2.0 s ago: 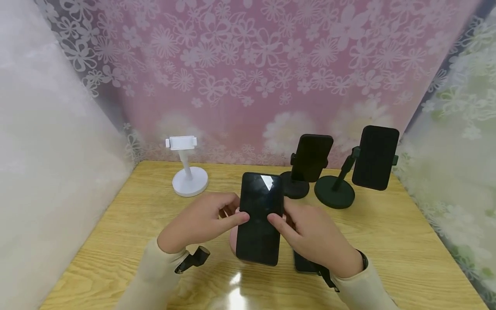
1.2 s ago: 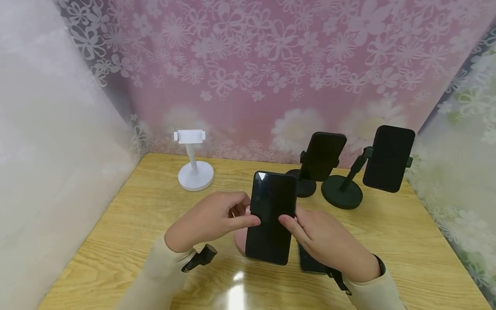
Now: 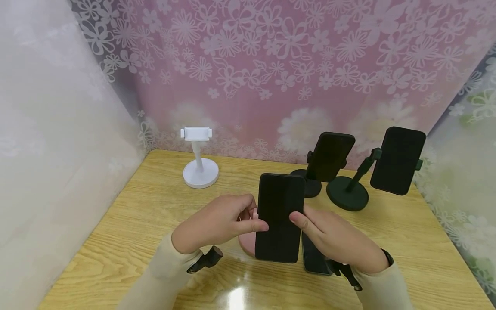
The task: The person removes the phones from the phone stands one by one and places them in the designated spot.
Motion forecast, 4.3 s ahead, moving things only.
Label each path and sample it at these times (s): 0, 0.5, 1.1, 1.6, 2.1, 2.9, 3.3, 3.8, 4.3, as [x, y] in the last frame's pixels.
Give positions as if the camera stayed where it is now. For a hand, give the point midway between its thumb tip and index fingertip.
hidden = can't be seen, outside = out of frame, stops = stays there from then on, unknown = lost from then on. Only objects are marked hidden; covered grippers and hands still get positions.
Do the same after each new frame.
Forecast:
left hand: [265, 225] [266, 225] [265, 223] [264, 221] [267, 222] [265, 217] [266, 216] [277, 207] [277, 210]
right hand: [289, 210] [296, 219] [294, 213] [292, 188] [261, 180] [268, 186] [269, 185] stops

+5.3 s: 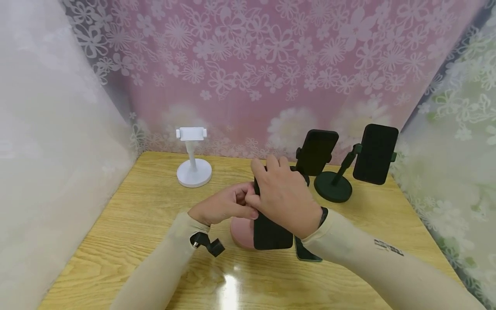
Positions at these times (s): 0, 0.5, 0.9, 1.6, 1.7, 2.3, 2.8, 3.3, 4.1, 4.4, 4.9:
large black smartphone: [274, 211] [273, 211] [273, 212] [276, 213] [276, 214] [277, 223] [277, 232] [332, 235] [342, 250] [339, 245] [339, 244]
right hand: [266, 181] [266, 182] [267, 184] [268, 186] [268, 187] [265, 190] [269, 200] [325, 223] [335, 221] [333, 214] [328, 215]

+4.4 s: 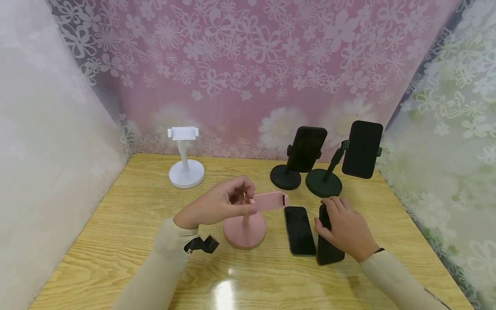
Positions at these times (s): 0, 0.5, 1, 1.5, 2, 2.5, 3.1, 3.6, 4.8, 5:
right hand: [324, 209] [319, 210] [317, 211] [316, 209] [315, 209] [314, 210] [315, 207] [305, 188] [318, 181] [322, 180]

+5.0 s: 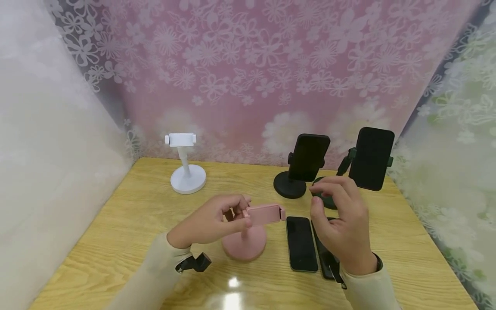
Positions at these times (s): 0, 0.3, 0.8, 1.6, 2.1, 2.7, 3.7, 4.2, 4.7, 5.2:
pink phone stand: [246, 232] [255, 242] [267, 222] [253, 178] [230, 180] stops
black phone stand: [291, 178] [291, 178] [291, 178] [291, 178] [291, 178] [291, 178] [290, 179] [291, 182] [294, 187] [298, 197]
left hand: [255, 221] [259, 223] [256, 189] [246, 158] [240, 156] [242, 178] [236, 181] [238, 182] [240, 183] [242, 185]
right hand: [318, 194] [324, 193] [331, 192] [326, 191] [319, 187] [326, 168] [311, 171] [312, 169] [312, 172] [315, 172]

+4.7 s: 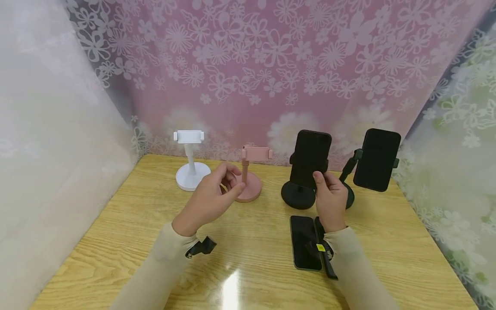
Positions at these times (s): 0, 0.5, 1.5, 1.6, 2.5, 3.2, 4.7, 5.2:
black smartphone in a rounded case: [310, 159] [314, 156] [267, 180] [263, 184] [253, 215] [255, 213] [263, 203] [265, 203]
black phone stand: [299, 187] [304, 197] [271, 224] [269, 226] [237, 225] [237, 222] [248, 216] [248, 216]
left hand: [249, 180] [250, 183] [242, 179] [241, 180] [250, 202] [243, 224] [251, 208] [253, 209]
right hand: [319, 172] [323, 171] [288, 198] [284, 200] [265, 214] [272, 213] [284, 213] [291, 211]

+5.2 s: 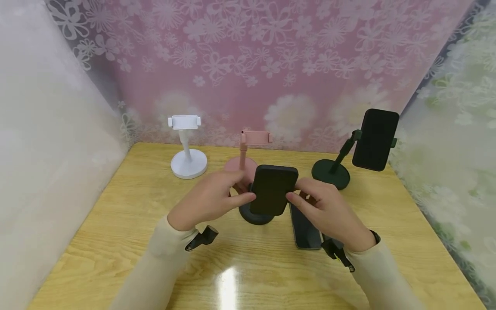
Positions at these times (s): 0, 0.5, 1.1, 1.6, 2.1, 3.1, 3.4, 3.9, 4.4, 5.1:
black smartphone in a rounded case: [273, 190] [274, 190] [264, 193] [266, 193] [267, 194] [271, 197] [272, 197] [278, 196] [282, 200] [312, 230]
black phone stand: [254, 204] [251, 207] [250, 209] [252, 211] [254, 211] [256, 212] [256, 212] [256, 212] [257, 210] [267, 210]
left hand: [257, 196] [259, 198] [260, 197] [263, 194] [271, 195] [267, 199] [268, 199] [271, 199] [271, 195] [280, 201]
right hand: [296, 197] [284, 175] [263, 179] [267, 180] [268, 181] [270, 181] [272, 182] [276, 180] [286, 182] [333, 203]

